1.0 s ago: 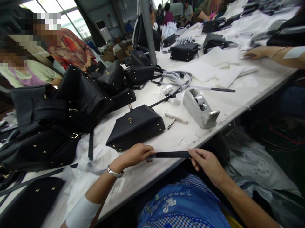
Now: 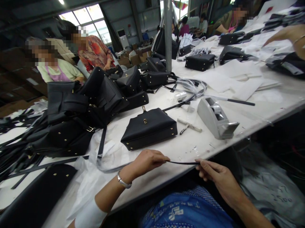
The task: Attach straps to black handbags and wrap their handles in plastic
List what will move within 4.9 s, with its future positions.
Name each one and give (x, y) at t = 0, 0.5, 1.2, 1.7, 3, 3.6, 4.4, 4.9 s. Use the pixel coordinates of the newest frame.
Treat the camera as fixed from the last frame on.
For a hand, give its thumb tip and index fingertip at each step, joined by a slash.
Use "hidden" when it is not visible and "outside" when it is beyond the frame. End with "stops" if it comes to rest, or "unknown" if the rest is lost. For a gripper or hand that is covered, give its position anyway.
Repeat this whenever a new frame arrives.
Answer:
black handbag with gold clasp: (149, 129) (149, 129) (149, 129) (151, 127) (154, 152) (156, 157) (152, 157) (152, 158)
black strap in clear plastic sleeve: (166, 161) (165, 160) (165, 159) (145, 133) (161, 148) (164, 143) (171, 143) (171, 145)
left hand: (165, 164)/(170, 163) (158, 161)/(167, 157) (160, 160)/(167, 157) (147, 127)/(148, 131) (166, 145)/(165, 148) (172, 142)/(159, 151) (179, 145)/(167, 153) (178, 146)/(170, 154)
right hand: (200, 163)/(195, 163) (193, 170)/(190, 160) (190, 166)/(186, 162) (169, 115)/(168, 112) (185, 153)/(182, 143) (176, 145)/(172, 136) (172, 148)/(173, 139) (172, 148)/(173, 141)

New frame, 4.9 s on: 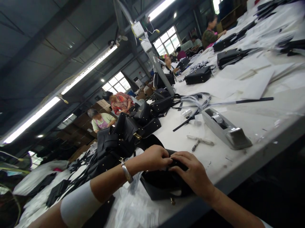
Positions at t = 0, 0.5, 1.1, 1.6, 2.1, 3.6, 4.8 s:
black handbag with gold clasp: (165, 179) (166, 177) (166, 177) (168, 178) (172, 182) stops
black strap in clear plastic sleeve: (169, 162) (170, 160) (168, 161) (167, 158) (169, 163) (171, 170) (172, 169)
left hand: (173, 162)/(167, 170) (171, 160)/(166, 166) (168, 162)/(165, 168) (178, 174)/(177, 159) (178, 171)/(176, 163) (176, 175)/(173, 166) (176, 164)/(171, 171)
right hand: (173, 165)/(171, 159) (173, 163)/(170, 156) (176, 165)/(171, 158) (173, 165)/(177, 168) (178, 164)/(178, 163) (212, 171)/(214, 173) (177, 169)/(176, 172)

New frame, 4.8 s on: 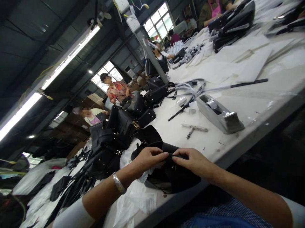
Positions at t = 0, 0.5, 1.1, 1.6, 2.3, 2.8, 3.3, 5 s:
black handbag with gold clasp: (169, 171) (169, 172) (168, 172) (168, 172) (169, 172) (156, 173) (148, 166) (171, 142)
black strap in clear plastic sleeve: (167, 158) (167, 157) (166, 158) (166, 159) (162, 156) (147, 150) (127, 127) hidden
left hand: (171, 153)/(166, 160) (170, 160)/(167, 161) (170, 162)/(169, 159) (169, 162)/(169, 158) (165, 155)/(168, 152) (140, 158)/(146, 154) (100, 142)/(105, 138) (149, 131)/(149, 133)
right hand: (172, 158)/(172, 161) (172, 160)/(176, 163) (173, 160)/(179, 166) (173, 161)/(179, 166) (173, 158)/(178, 164) (145, 156)/(142, 147) (140, 127)/(146, 123) unknown

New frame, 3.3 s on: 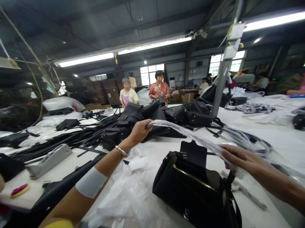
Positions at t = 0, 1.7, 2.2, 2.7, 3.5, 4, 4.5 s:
black handbag with gold clasp: (194, 191) (197, 177) (194, 180) (195, 198) stops
black strap in clear plastic sleeve: (193, 135) hidden hidden (228, 171) (197, 190) (194, 187) (199, 189)
left hand: (152, 126)/(157, 125) (184, 148)/(181, 150) (180, 137)/(181, 134) (164, 157)/(166, 151) (153, 156)/(157, 151) (152, 154)/(156, 151) (154, 155)/(160, 152)

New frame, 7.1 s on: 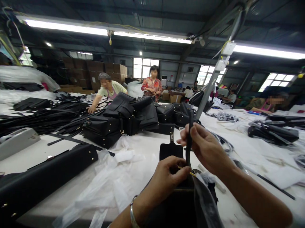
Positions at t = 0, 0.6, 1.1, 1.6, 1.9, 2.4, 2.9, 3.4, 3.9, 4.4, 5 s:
black handbag with gold clasp: (179, 204) (189, 200) (192, 201) (195, 198) (194, 201) (195, 213) (208, 221) outside outside outside outside
black strap in clear plastic sleeve: (196, 181) (189, 168) (193, 172) (195, 180) (193, 183) (194, 192) (201, 189) (198, 191) (196, 185) (201, 195) (206, 199)
left hand: (189, 168)/(190, 166) (182, 162)/(183, 156) (187, 165)/(180, 155) (184, 164)/(180, 164) (186, 165)/(181, 165) (191, 170)/(185, 168) (193, 178)/(182, 172) (189, 182)/(180, 176) (189, 187)/(181, 179) (188, 190)/(186, 178) (196, 191)/(186, 182)
right hand: (188, 126)/(184, 132) (184, 147)/(181, 149) (202, 144)/(195, 147) (199, 149)/(190, 151) (195, 153)/(186, 154) (199, 157)/(190, 156) (204, 165)/(191, 162) (200, 173)/(189, 168) (192, 176)/(186, 177) (207, 172)/(194, 168) (216, 184)/(197, 174)

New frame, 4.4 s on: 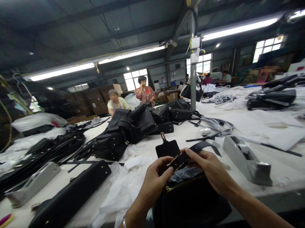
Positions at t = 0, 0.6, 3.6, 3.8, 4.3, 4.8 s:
black handbag with gold clasp: (188, 199) (198, 206) (192, 208) (193, 210) (191, 213) (186, 210)
black strap in clear plastic sleeve: (186, 168) (189, 170) (192, 175) (196, 178) (181, 177) (179, 177)
left hand: (175, 167)/(174, 160) (180, 166)/(175, 163) (179, 180)/(175, 168) (184, 184)/(179, 171) (157, 172)/(154, 167) (124, 182)/(118, 177)
right hand: (185, 149)/(180, 150) (190, 155)/(181, 153) (199, 155)/(200, 167) (190, 166)/(199, 183) (181, 172)/(175, 165) (174, 166)/(172, 163)

